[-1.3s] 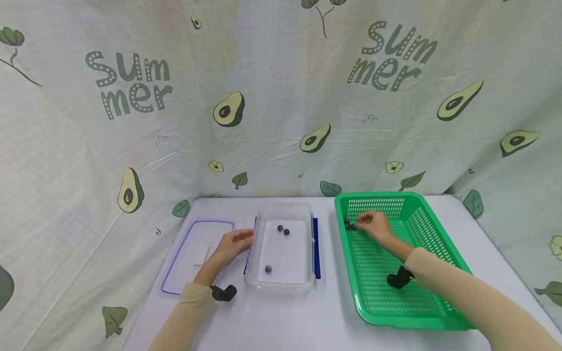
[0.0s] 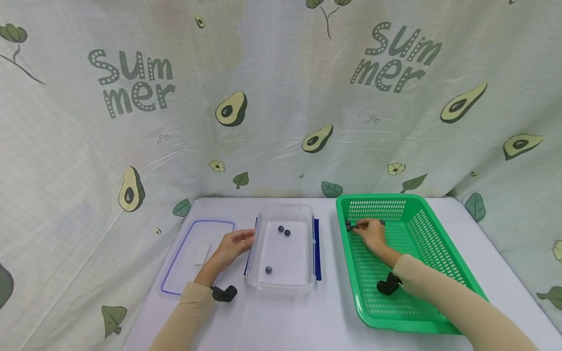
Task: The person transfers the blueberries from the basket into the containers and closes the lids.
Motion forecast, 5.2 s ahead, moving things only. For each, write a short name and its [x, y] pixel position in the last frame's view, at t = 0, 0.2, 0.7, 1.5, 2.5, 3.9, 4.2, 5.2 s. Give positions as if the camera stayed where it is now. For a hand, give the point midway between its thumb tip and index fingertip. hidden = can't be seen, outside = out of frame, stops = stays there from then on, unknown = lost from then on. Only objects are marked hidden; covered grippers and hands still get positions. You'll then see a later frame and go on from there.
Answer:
dark blueberry: [354, 227] [353, 227] [354, 227] [354, 226] [358, 217] [348, 199] [340, 197] [316, 191]
right hand: [359, 228] [359, 228] [358, 229] [360, 229] [362, 219] [353, 200] [346, 199] [319, 192]

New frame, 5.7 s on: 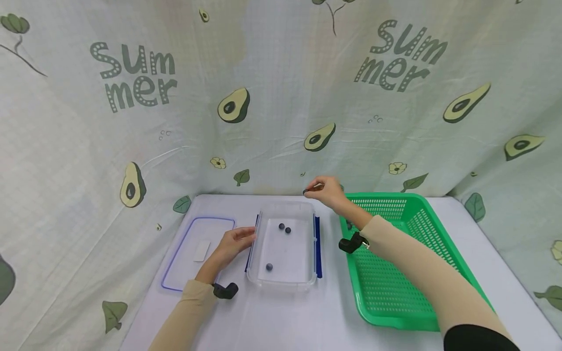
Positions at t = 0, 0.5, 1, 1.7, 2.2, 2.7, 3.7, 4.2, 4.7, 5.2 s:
dark blueberry: [305, 192] [291, 197] [284, 203] [277, 209] [274, 212] [273, 214] [275, 218] stops
right hand: [308, 194] [294, 198] [286, 204] [278, 211] [274, 214] [274, 216] [275, 216] [282, 207] [290, 201] [300, 196]

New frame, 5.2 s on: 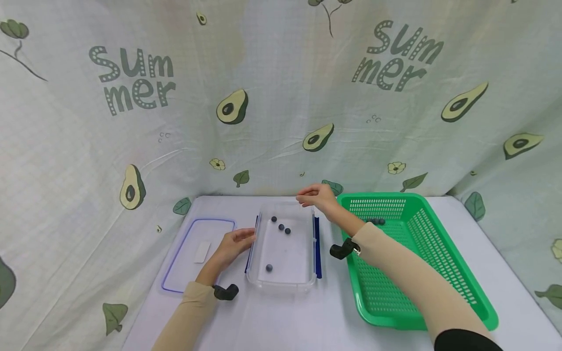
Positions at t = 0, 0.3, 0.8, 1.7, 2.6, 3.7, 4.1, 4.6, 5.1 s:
right hand: [299, 197] [309, 195] [326, 191] [353, 196] [356, 216] [354, 224] stops

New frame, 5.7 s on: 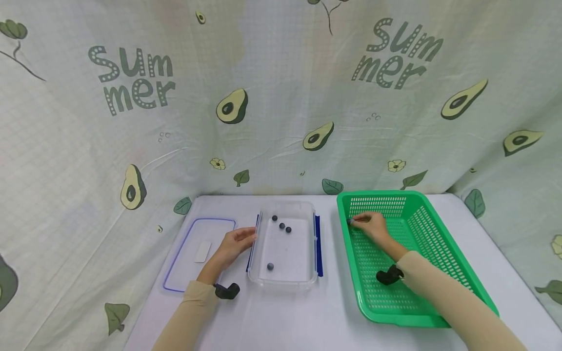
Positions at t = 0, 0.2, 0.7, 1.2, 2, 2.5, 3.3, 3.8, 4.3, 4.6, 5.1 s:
dark blueberry: [352, 221] [353, 221] [356, 214] [355, 205] [352, 191] [342, 184] [323, 182] [310, 185] [301, 193] [295, 198] [286, 203]
right hand: [357, 223] [358, 223] [361, 215] [360, 206] [357, 191] [345, 184] [326, 181] [312, 184] [304, 194] [298, 199] [288, 204]

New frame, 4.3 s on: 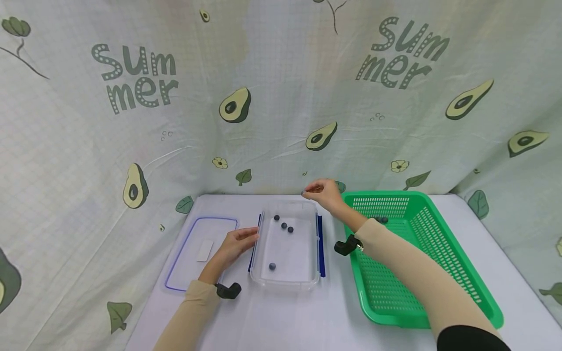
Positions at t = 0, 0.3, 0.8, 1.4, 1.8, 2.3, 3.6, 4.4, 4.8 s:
dark blueberry: [304, 193] [298, 198] [289, 203] [283, 208] [278, 209] [274, 213] [271, 225] stops
right hand: [306, 194] [301, 199] [291, 204] [284, 210] [280, 211] [275, 213] [276, 218] [286, 202] [300, 193]

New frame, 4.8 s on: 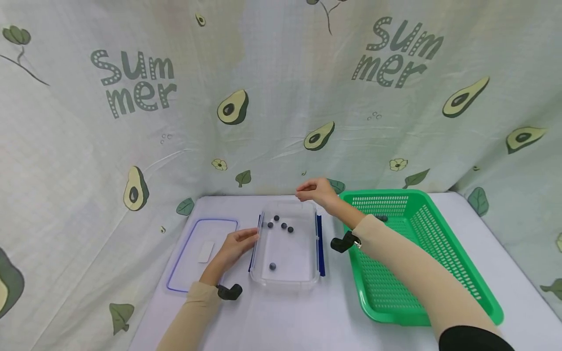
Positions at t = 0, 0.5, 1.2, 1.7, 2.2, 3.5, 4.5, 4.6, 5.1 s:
right hand: [299, 193] [333, 183] [364, 194] [368, 204] [364, 212] [355, 219] [356, 219] [356, 219] [359, 213]

